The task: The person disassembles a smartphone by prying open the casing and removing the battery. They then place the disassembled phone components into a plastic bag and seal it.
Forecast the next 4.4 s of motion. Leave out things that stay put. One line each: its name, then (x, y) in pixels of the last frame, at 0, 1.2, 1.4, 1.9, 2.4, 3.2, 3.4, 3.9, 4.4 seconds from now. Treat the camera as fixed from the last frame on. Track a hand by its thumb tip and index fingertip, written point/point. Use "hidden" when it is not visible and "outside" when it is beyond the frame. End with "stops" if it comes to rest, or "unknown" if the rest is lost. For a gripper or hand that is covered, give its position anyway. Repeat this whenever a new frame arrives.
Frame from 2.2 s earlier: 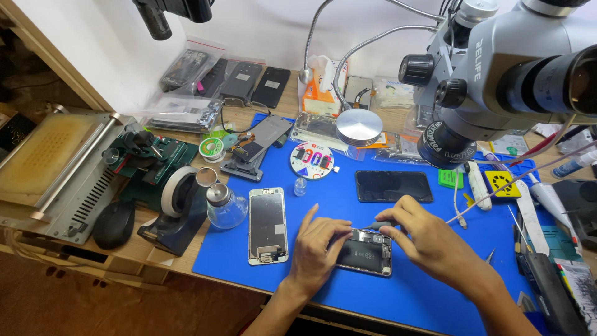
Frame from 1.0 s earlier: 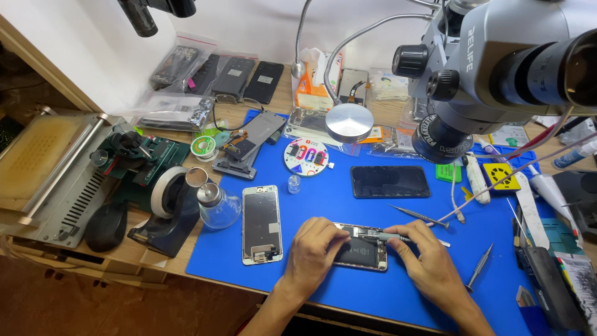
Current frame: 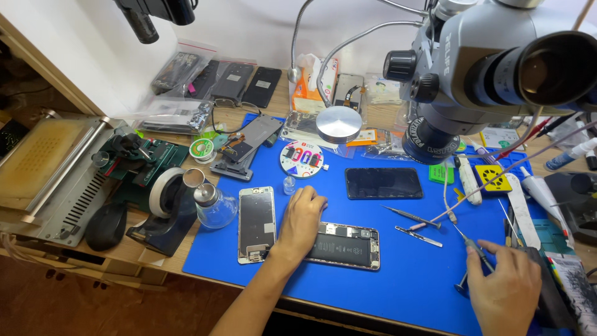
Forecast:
grey-handled precision screwdriver: (476, 250) (449, 252) stops
flat metal pry tool: (419, 236) (419, 236) (419, 236) (419, 236) (411, 234) (387, 227) (386, 233) (356, 226) (354, 226)
left hand: (324, 205)/(325, 202) (343, 228)/(343, 226) (342, 229)/(343, 227) (344, 231)/(342, 227) (343, 229)/(342, 226) (336, 221)/(342, 210) (338, 221)/(343, 211) (336, 220)/(343, 215) (337, 221)/(343, 218)
right hand: (471, 251)/(483, 245) (364, 219)/(353, 217) (364, 218)/(351, 215) (369, 219)/(359, 213) (414, 245)/(418, 233) (390, 238)/(401, 243) (385, 236)/(385, 223) (366, 236)/(359, 231) (364, 232)/(356, 230)

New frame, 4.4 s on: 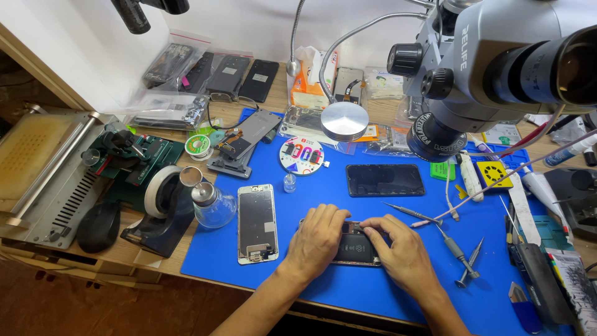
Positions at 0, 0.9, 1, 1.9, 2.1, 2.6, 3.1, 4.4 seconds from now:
black phone battery: (353, 248) (353, 248) (353, 248) (353, 248) (353, 248) (359, 250) (351, 233) (353, 211)
flat metal pry tool: (362, 225) (369, 224) (370, 224) (355, 224) (353, 223) (357, 226) (386, 249) hidden
left hand: (341, 219)/(347, 215) (349, 229)/(350, 225) (350, 228)/(349, 225) (331, 227)/(343, 221) (333, 225)/(343, 223) (350, 240)/(339, 236) (331, 220)/(333, 218) (341, 221)/(332, 209)
right hand: (368, 229)/(360, 227) (376, 228)/(368, 224) (376, 229)/(370, 224) (354, 225)/(356, 233) (356, 222)/(358, 233) (361, 224)/(360, 233) (371, 242)/(364, 234) (385, 207)/(375, 210)

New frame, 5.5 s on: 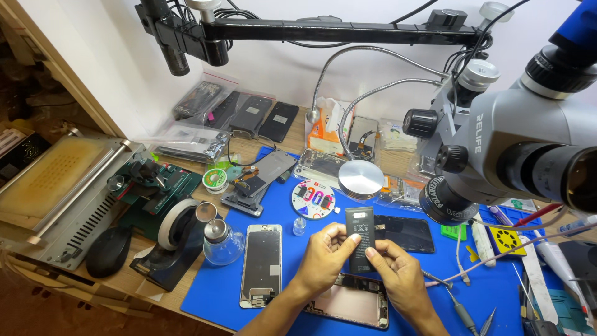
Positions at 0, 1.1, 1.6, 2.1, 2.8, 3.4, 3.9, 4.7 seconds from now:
black phone battery: (360, 240) (369, 248) (360, 248) (361, 251) (359, 246) stops
flat metal pry tool: hidden (417, 264) hidden hidden (404, 265) stops
left hand: (359, 238)/(360, 239) (369, 264)/(362, 251) (360, 248)/(354, 252) (361, 251)/(351, 256) (357, 244)/(346, 252) (350, 232)/(357, 245) stops
right hand: (368, 253)/(360, 247) (389, 245)/(380, 235) (368, 252)/(372, 265) (369, 255)/(380, 270) (372, 250)/(368, 260) (373, 248)/(365, 255) stops

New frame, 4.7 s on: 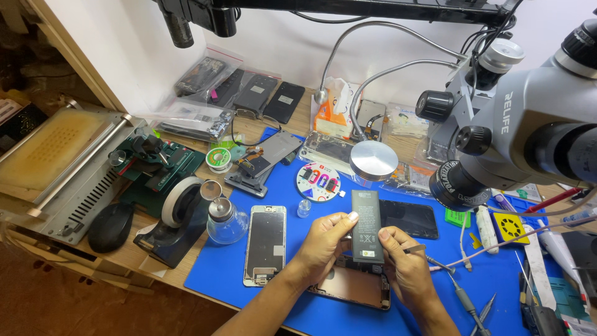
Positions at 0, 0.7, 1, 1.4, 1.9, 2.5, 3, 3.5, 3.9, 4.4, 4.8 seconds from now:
black phone battery: (367, 227) (369, 231) (367, 229) (357, 219) (355, 219) (354, 227) stops
left hand: (357, 214)/(368, 225) (358, 218)/(358, 225) (356, 221)/(345, 198) (353, 214)/(350, 228) (346, 207)/(351, 223) (351, 214)/(348, 229) (354, 219)/(346, 236) (354, 219)/(343, 237) (349, 217)/(342, 237) stops
right hand: (382, 232)/(371, 238) (382, 233)/(374, 241) (377, 237)/(372, 241) (371, 241)/(368, 227) (381, 236)/(372, 235) (360, 250)/(354, 246) (364, 249)/(357, 248) (363, 249)/(359, 251) (365, 248)/(361, 248) (365, 249)/(366, 252) (365, 248)/(359, 246)

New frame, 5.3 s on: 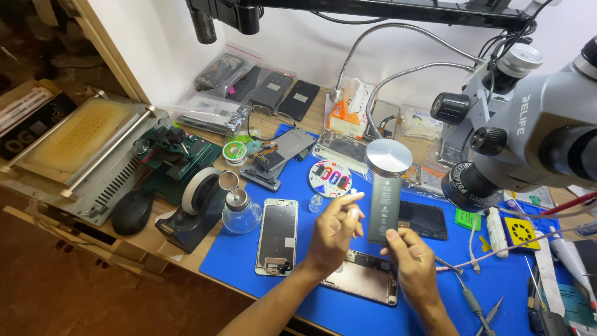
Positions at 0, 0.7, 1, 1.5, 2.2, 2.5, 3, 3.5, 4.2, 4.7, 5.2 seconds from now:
black phone battery: (384, 209) (394, 231) (405, 247) (391, 244) (389, 244) (381, 242) (352, 236) (351, 235) (350, 235) (392, 219) (386, 226)
flat metal pry tool: hidden hidden hidden hidden (448, 279) (445, 271) (432, 265) (421, 261) (457, 268) stops
left hand: (355, 211)/(364, 196) (298, 278)/(307, 267) (332, 238)/(333, 231) (341, 227)/(338, 227) (339, 223)/(338, 226) (335, 224)/(336, 229) (332, 240)/(333, 243) (349, 252)/(344, 258) (325, 232)/(323, 234) (357, 272)/(351, 272) (340, 235)/(337, 237)
right hand: (391, 233)/(383, 240) (417, 245)/(414, 237) (434, 252)/(427, 244) (415, 249)/(412, 239) (409, 254)/(410, 241) (404, 252)/(403, 244) (373, 234)/(365, 228) (413, 272)/(409, 255) (360, 243)/(369, 227) (399, 235)/(411, 231) (393, 241)/(404, 237)

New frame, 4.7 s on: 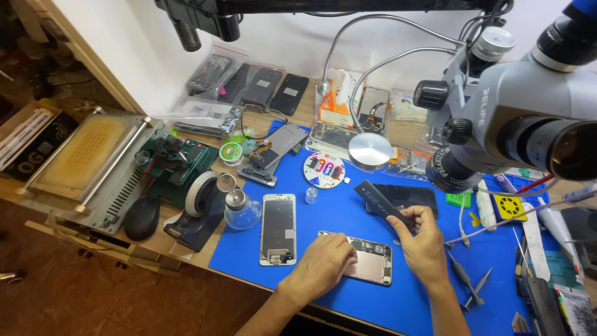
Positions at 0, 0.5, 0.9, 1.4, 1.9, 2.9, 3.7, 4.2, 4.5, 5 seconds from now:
black phone battery: (382, 206) (377, 213) (377, 213) (371, 216) (376, 217) (370, 220) (349, 226) (356, 244) (359, 252) (359, 252)
flat metal pry tool: (431, 252) (431, 252) (431, 252) (431, 252) (431, 252) (431, 252) (421, 230) (410, 232) (392, 227) (389, 225)
left hand: (354, 257)/(348, 258) (337, 223)/(334, 226) (333, 221)/(336, 223) (367, 226)/(368, 214) (361, 229)/(366, 218) (348, 222)/(350, 210) (333, 214)/(335, 208) (345, 222)/(348, 227) (352, 229)/(353, 238) (351, 228)/(353, 237)
right hand: (391, 220)/(402, 215) (385, 226)/(396, 221) (384, 226)/(395, 221) (377, 234)/(387, 231) (370, 239)/(372, 242) (341, 257)/(342, 249) (422, 240)/(425, 234) (399, 235)/(399, 237) (376, 227)/(377, 225) (371, 228)/(372, 224)

